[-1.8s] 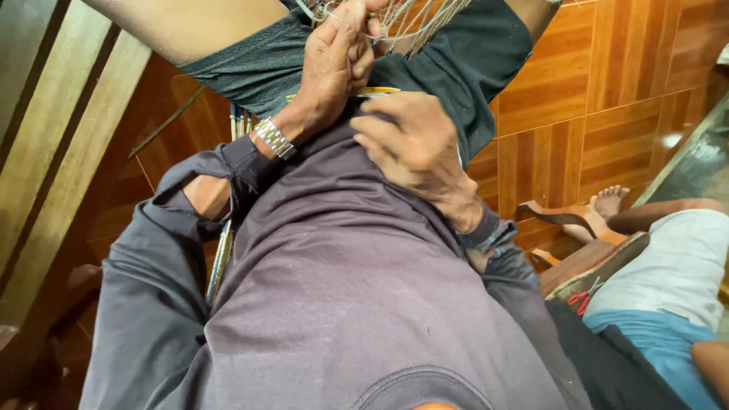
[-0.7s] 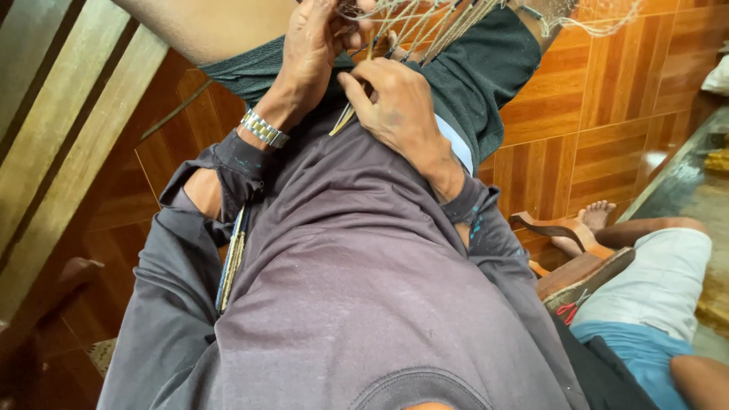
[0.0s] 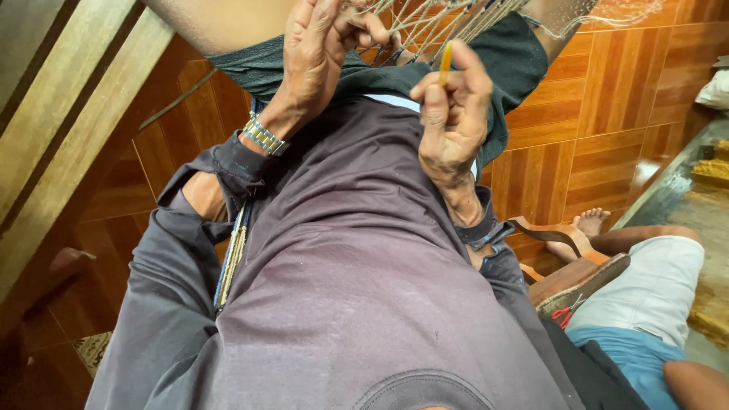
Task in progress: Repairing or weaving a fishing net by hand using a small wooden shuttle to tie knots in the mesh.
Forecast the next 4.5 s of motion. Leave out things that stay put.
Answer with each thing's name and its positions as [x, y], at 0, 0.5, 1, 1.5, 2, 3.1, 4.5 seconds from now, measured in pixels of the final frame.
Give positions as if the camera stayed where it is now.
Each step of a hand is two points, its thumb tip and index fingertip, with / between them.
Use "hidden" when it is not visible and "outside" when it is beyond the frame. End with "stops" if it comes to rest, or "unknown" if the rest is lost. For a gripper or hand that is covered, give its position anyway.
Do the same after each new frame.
small wooden netting shuttle: [441, 87] [500, 83] [417, 63] [444, 55] [457, 84] [462, 89] [455, 83]
pale fine-mesh fishing net: [399, 23] [411, 30] [407, 20] [407, 14] [412, 26] [427, 32] [417, 33]
left hand: outside/[353, 8] [351, 38]/outside [334, 25]/outside [348, 18]/outside [328, 11]/outside [375, 48]/[376, 45] [374, 36]/[371, 38]
right hand: [434, 87]/[458, 46] [501, 77]/[484, 61] [413, 47]/[385, 34] [426, 39]/[420, 43] [442, 64]/[432, 65] [461, 65]/[448, 75] [439, 61]/[431, 68]

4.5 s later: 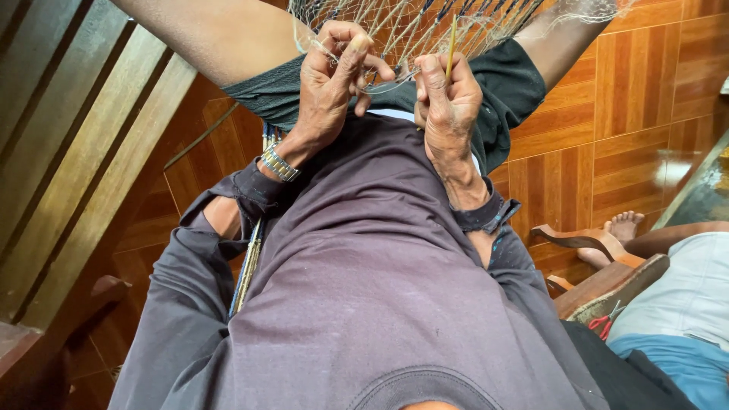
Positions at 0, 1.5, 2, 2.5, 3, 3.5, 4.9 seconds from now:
small wooden netting shuttle: [445, 80] [470, 103] [440, 113] [409, 74] [410, 68] [402, 71] [384, 173]
pale fine-mesh fishing net: [404, 36] [397, 42] [392, 41] [385, 35] [378, 33] [376, 35] [380, 42]
left hand: [364, 42]/[362, 46] [346, 48]/[352, 47] [347, 50]/[350, 49] [343, 47]/[346, 48] [349, 48]/[350, 54] [367, 57]/[369, 69] [370, 73]/[373, 82]
right hand: [428, 61]/[422, 69] [471, 108]/[462, 79] [430, 113]/[432, 105] [423, 75]/[400, 59] [416, 68]/[387, 57] [395, 69]/[380, 71] [375, 188]/[375, 203]

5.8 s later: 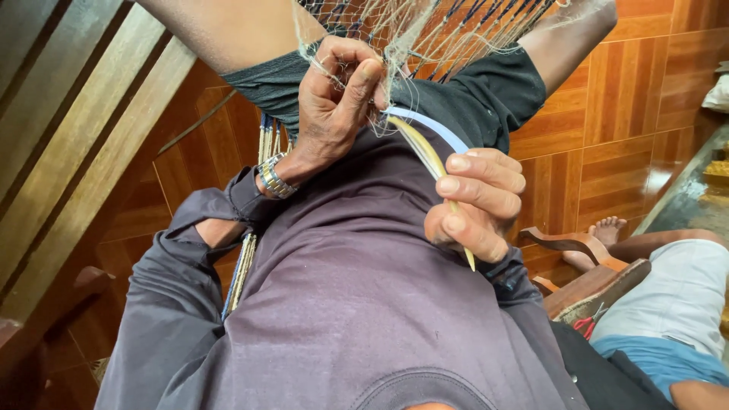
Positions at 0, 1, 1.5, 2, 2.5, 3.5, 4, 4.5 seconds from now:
small wooden netting shuttle: [441, 180] [420, 138] [440, 136] [459, 122] [453, 134] [423, 152] [426, 144] [423, 140]
pale fine-mesh fishing net: [399, 41] [413, 40] [400, 33] [404, 31] [416, 40] [411, 38] [404, 32] [400, 29]
left hand: [373, 65]/[374, 69] [364, 66]/[363, 72] [317, 44]/[344, 43] [291, 20]/outside [374, 79]/outside [365, 69]/outside [354, 58]/outside [358, 59]/outside
right hand: [449, 230]/[456, 223] [438, 66]/[394, 54] [462, 76]/[454, 77] [481, 70]/[478, 69] [475, 77]/[467, 77] [421, 152]/[411, 124] [428, 146]/[403, 117] [411, 133]/[408, 165]

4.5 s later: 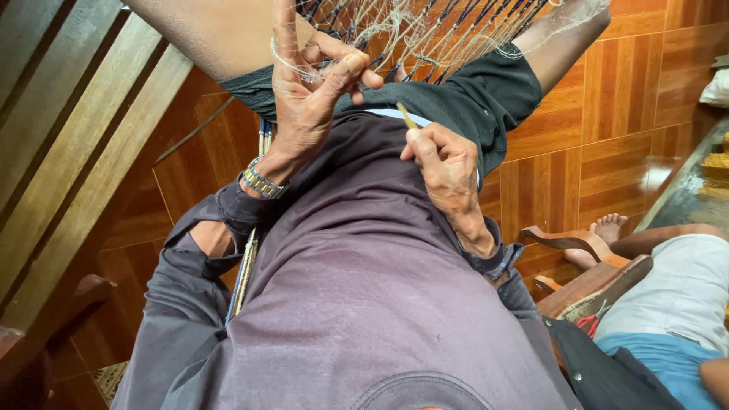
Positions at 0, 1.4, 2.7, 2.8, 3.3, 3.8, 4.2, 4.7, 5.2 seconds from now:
small wooden netting shuttle: [424, 139] [461, 109] [426, 126] [424, 127] [432, 115] [570, 118] [548, 159] [514, 136] [522, 145]
pale fine-mesh fishing net: [399, 30] [408, 35] [392, 27] [393, 27] [395, 24] [387, 26] [380, 27] stops
left hand: [357, 60]/outside [377, 80]/[327, 1] [350, 42]/outside [349, 43]/outside [349, 51]/outside [347, 68]/outside [289, 58]/outside [307, 70]/[282, 1] [327, 70]/outside
right hand: [411, 132]/[409, 164] [468, 106]/[440, 112] [416, 122]/[421, 138] [409, 123]/[423, 142] [427, 103]/[425, 137] [589, 123]/[555, 109] [555, 166]/[531, 164] [515, 150]/[496, 126] [495, 167]/[490, 156]

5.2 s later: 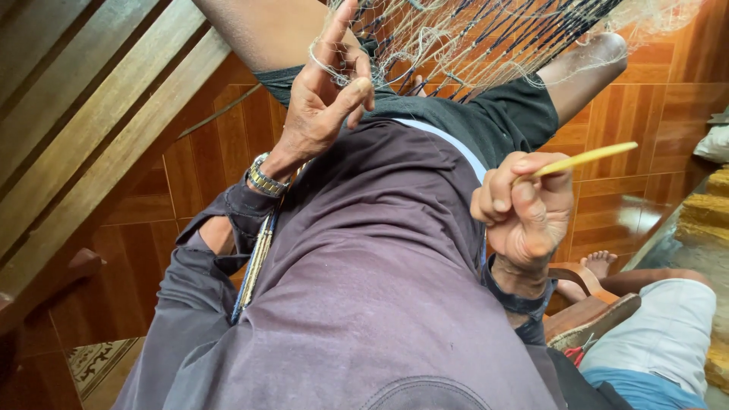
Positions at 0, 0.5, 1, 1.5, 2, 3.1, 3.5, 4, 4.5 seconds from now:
small wooden netting shuttle: [552, 169] [399, 213] [435, 127] [454, 114] [435, 124] [432, 98] [409, 122] [387, 153] [420, 220]
pale fine-mesh fishing net: [424, 43] [426, 42] [418, 41] [409, 40] [411, 40] [415, 42] [421, 38] [429, 44] [423, 49]
left hand: [368, 76]/[347, 3] [380, 78]/[353, 2] [375, 81]/[354, 12] [331, 68]/[346, 15] [359, 76]/[351, 15] [380, 103]/[379, 37] [392, 109]/[392, 42] [397, 113]/[402, 56] [386, 99]/[381, 40]
right hand: [524, 187]/[520, 176] [411, 211]/[379, 217] [447, 142]/[444, 123] [465, 124]/[457, 110] [448, 131]/[443, 119] [427, 97]/[421, 89] [413, 124]/[412, 99] [363, 154]/[363, 113] [395, 221]/[390, 202]

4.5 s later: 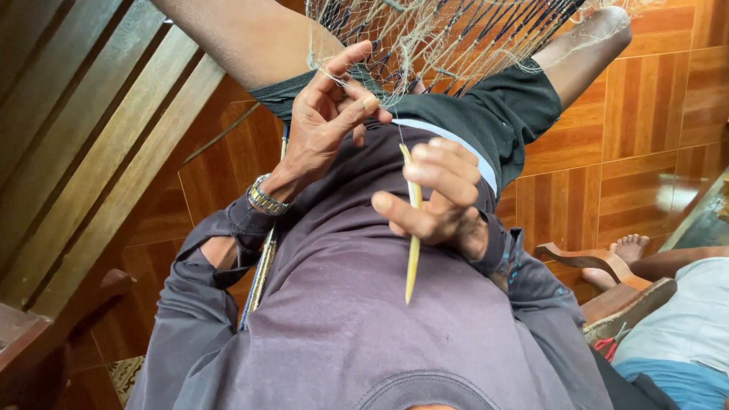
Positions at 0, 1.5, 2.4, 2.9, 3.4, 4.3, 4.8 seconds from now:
small wooden netting shuttle: [415, 219] [414, 143] [420, 143] [434, 132] [436, 123] [450, 128] [461, 175]
left hand: [375, 101]/[366, 45] [372, 99]/[365, 45] [372, 99]/[363, 45] [375, 99]/[366, 43] [376, 101]/[364, 38] [367, 96]/[344, 27] [382, 110]/[335, 28]
right hand: [391, 221]/[383, 203] [412, 129]/[396, 112] [420, 126]/[412, 118] [416, 119]/[407, 104] [403, 104]/[408, 115] [446, 113]/[430, 133] [455, 167]/[434, 180]

